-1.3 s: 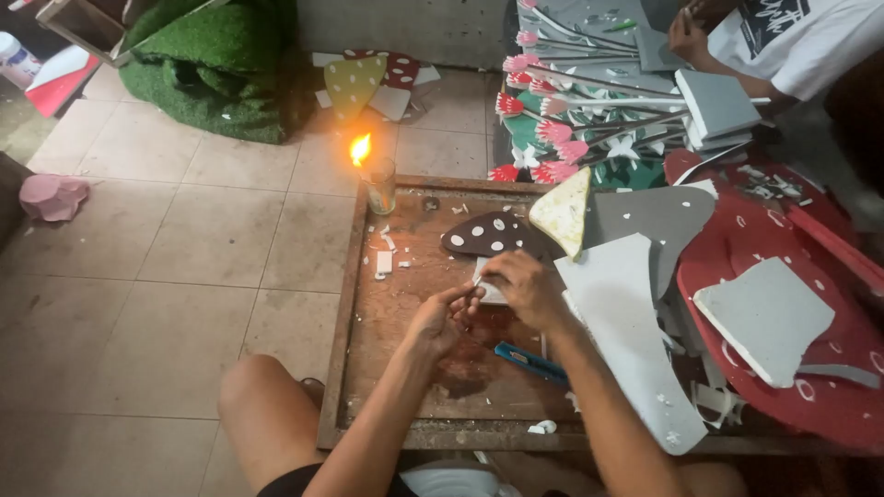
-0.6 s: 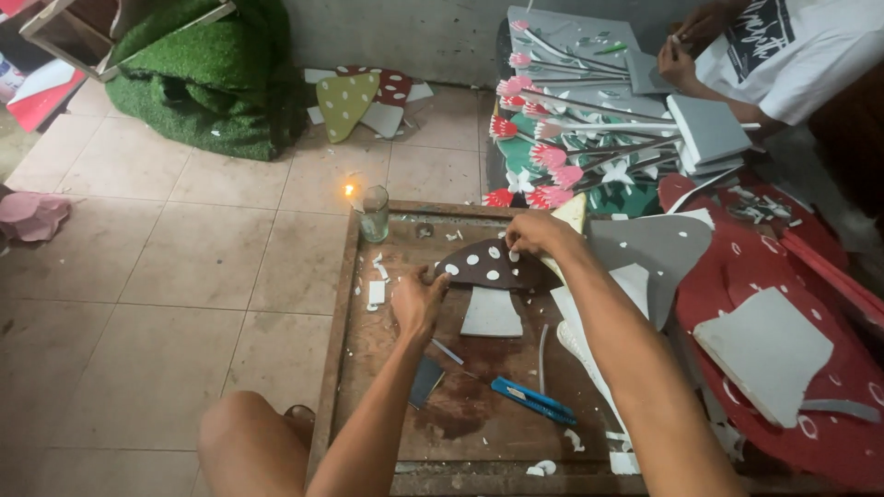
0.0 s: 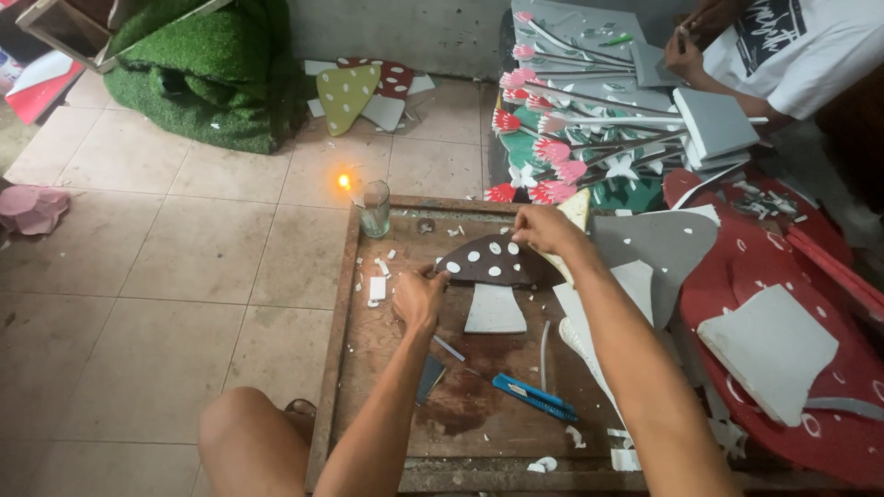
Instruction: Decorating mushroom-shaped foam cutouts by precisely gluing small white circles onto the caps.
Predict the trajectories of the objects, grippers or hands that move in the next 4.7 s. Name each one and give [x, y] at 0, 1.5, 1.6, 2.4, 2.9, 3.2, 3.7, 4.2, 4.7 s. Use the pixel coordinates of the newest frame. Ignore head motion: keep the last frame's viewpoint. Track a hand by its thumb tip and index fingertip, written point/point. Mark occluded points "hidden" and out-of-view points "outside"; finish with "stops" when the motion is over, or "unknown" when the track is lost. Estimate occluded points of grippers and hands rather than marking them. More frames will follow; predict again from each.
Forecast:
brown foam mushroom with white dots and stem: [493, 271] [489, 268] [487, 265] [478, 280] [485, 283] [468, 286] stops
short glue stick: [449, 348] [449, 348] [449, 348] [449, 348] [449, 348] [449, 348] [460, 321] [473, 289] hidden
left hand: [450, 277]/[437, 271] [437, 280]/[423, 271] [438, 276]/[425, 268] [440, 287]/[433, 279] [450, 284]/[439, 286] [396, 262]/[404, 269] [385, 289]/[372, 259] [393, 266]/[359, 217] [391, 298]/[385, 281]
right hand: [515, 242]/[516, 235] [493, 237]/[501, 218] [487, 243]/[499, 221] [502, 234]/[507, 226] [514, 276]/[510, 269] [519, 325]/[522, 328] [459, 346]/[467, 344] [478, 297]/[492, 300] [417, 157]/[412, 150]

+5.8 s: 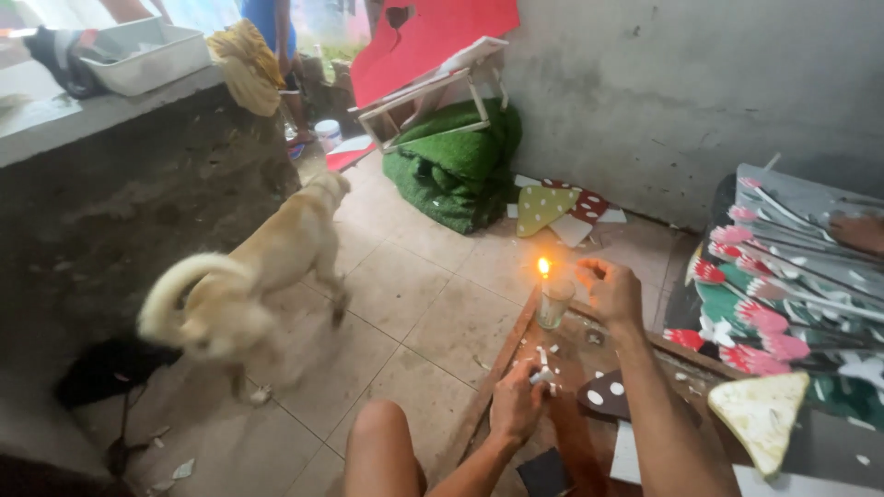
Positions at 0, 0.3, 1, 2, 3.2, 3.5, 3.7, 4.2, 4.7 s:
brown foam mushroom with white dots and stem: [615, 400] [615, 400] [615, 400] [615, 400] [615, 400] [615, 400] [615, 400] [623, 459] [729, 468]
short glue stick: [577, 269] [567, 265] [565, 270] [571, 273] [701, 297] [761, 418] [766, 438] [783, 470] [710, 480]
small white foam circle: [664, 389] [664, 389] [664, 389] [664, 389] [664, 389] [664, 389] [664, 389] [633, 431] [679, 423]
left hand: [539, 384]/[539, 373] [539, 385]/[541, 369] [541, 383]/[542, 365] [544, 384]/[545, 374] [537, 382]/[546, 378] [579, 402]/[581, 382] [610, 425]/[608, 368] [561, 461]/[561, 429] [607, 386]/[614, 378]
right hand: [579, 270]/[579, 266] [574, 266]/[569, 272] [574, 268]/[572, 275] [577, 270]/[575, 279] [717, 305]/[706, 309] [783, 425]/[756, 425] [788, 455]/[761, 451] [805, 487]/[774, 481] [723, 496]/[688, 492]

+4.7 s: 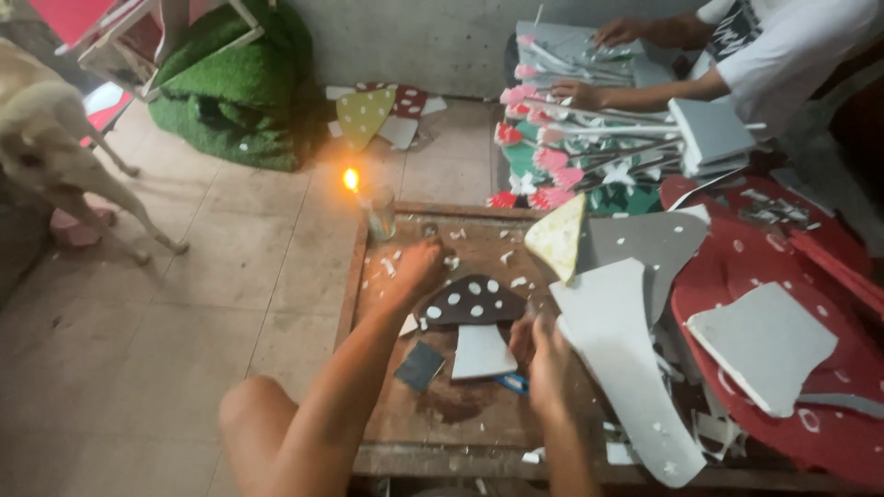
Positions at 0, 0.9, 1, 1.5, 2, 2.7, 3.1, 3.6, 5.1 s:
short glue stick: [532, 308] [507, 308] [514, 297] [510, 276] [524, 277] [525, 270] [594, 246] [579, 274] [587, 256]
small white foam circle: hidden hidden hidden [472, 282] [500, 269] [509, 266] [513, 267] [540, 286] [520, 274]
left hand: [448, 268]/[452, 258] [430, 268]/[433, 276] [444, 275]/[448, 276] [472, 284]/[468, 286] [498, 274]/[490, 265] [503, 272]/[502, 262] [506, 273]/[501, 265] [530, 294]/[526, 280] [515, 277]/[511, 268]
right hand: [540, 316]/[518, 326] [519, 319]/[504, 323] [521, 303]/[508, 311] [517, 282]/[512, 270] [531, 279]/[528, 274] [526, 272]/[527, 268] [598, 249]/[596, 246] [551, 277]/[566, 260] [561, 268]/[581, 237]

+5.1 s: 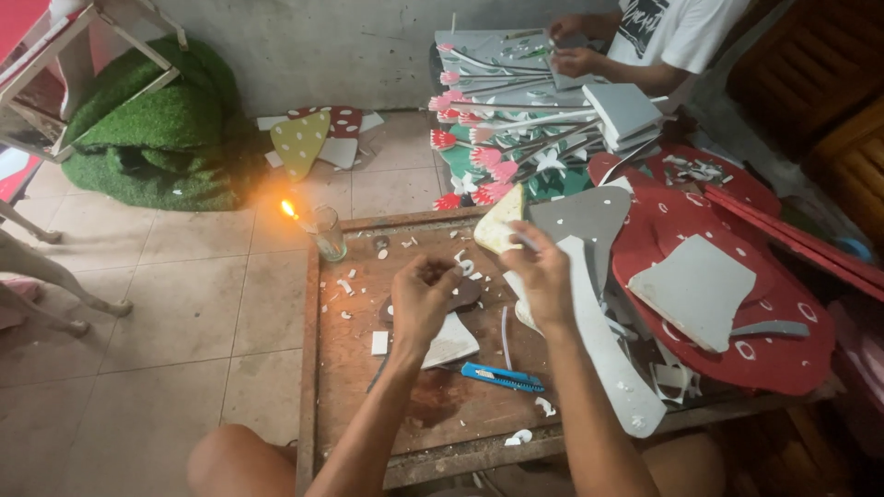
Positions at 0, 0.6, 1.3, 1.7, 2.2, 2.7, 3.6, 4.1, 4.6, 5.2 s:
brown foam mushroom with white dots and stem: [453, 304] [453, 304] [453, 304] [453, 304] [440, 291] [438, 296] [444, 302] [428, 270] [427, 248] [429, 252]
short glue stick: [522, 240] [517, 279] [514, 284] [492, 278] [489, 275] [501, 287] [520, 316] hidden hidden [502, 236]
small white foam circle: [448, 273] [448, 273] [448, 273] [448, 273] [448, 273] [448, 273] [443, 252] [440, 241] [443, 233] [447, 223]
small white foam circle: [464, 268] [444, 284] hidden hidden hidden hidden hidden hidden hidden hidden
left hand: [460, 271]/[455, 263] [441, 287]/[438, 281] [445, 290]/[448, 286] [446, 289]/[448, 286] [455, 312]/[455, 294] [415, 274]/[422, 272] [416, 290]/[399, 295] [402, 262]/[396, 267] [390, 237]/[386, 223] [397, 240]/[398, 225]
right hand: [500, 255]/[515, 224] [506, 289]/[517, 264] [500, 299]/[509, 272] [487, 293]/[490, 263] [481, 288]/[493, 262] [499, 296]/[500, 271] [505, 311]/[521, 284] unknown

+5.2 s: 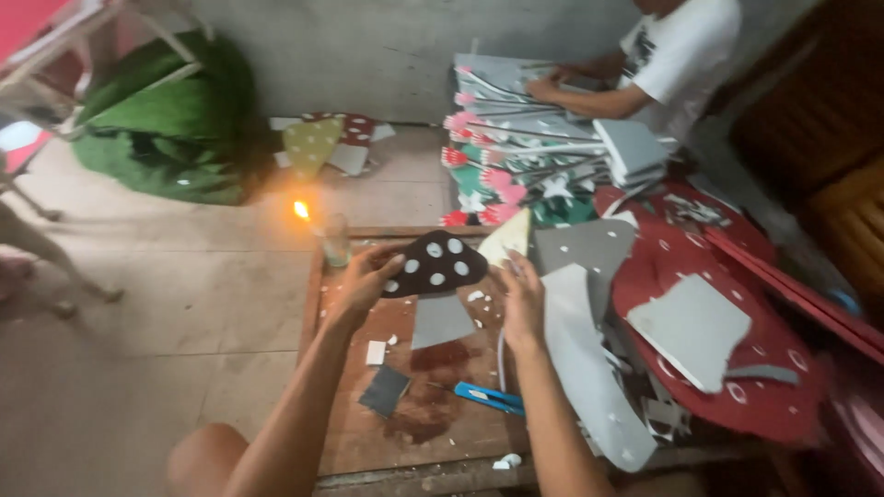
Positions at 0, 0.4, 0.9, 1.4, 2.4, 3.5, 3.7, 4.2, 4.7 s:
brown foam mushroom with white dots and stem: [435, 273] [437, 283] [450, 275] [439, 285] [448, 278] [438, 301] [443, 301] [435, 304] [427, 310]
short glue stick: [508, 265] [510, 273] [520, 266] [512, 265] [530, 275] [510, 283] [516, 282] [507, 293] [505, 317]
small white foam circle: [454, 246] [461, 257] [465, 250] [467, 250] [473, 250] [452, 272] [459, 269] [458, 278] [444, 286]
left hand: [404, 259]/[406, 244] [403, 252]/[396, 245] [449, 272]/[418, 235] [451, 253]/[452, 226] [380, 243]/[374, 246] [407, 294]/[400, 295] [404, 291]/[403, 298] [379, 318]/[383, 320] [380, 315]/[386, 318]
right hand: [508, 264]/[515, 252] [487, 278]/[510, 256] [497, 273]/[521, 256] [491, 275]/[515, 254] [505, 271]/[531, 252] [484, 289]/[507, 267] [490, 289]/[513, 267] [486, 293]/[500, 279] [493, 312]/[500, 296]

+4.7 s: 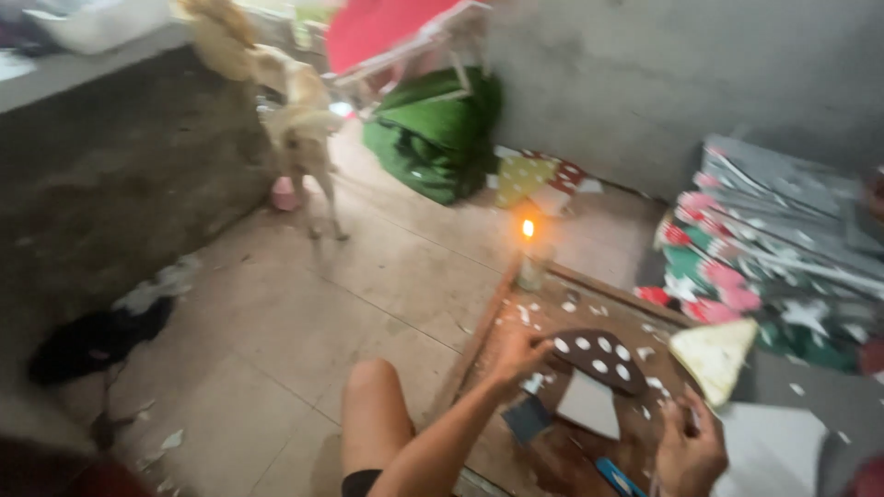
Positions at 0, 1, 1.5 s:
left hand: [554, 347]/[557, 354] [526, 360]/[518, 373] [525, 361]/[513, 375]
right hand: [676, 406]/[693, 394] [668, 427]/[676, 413] [633, 415]/[643, 407]

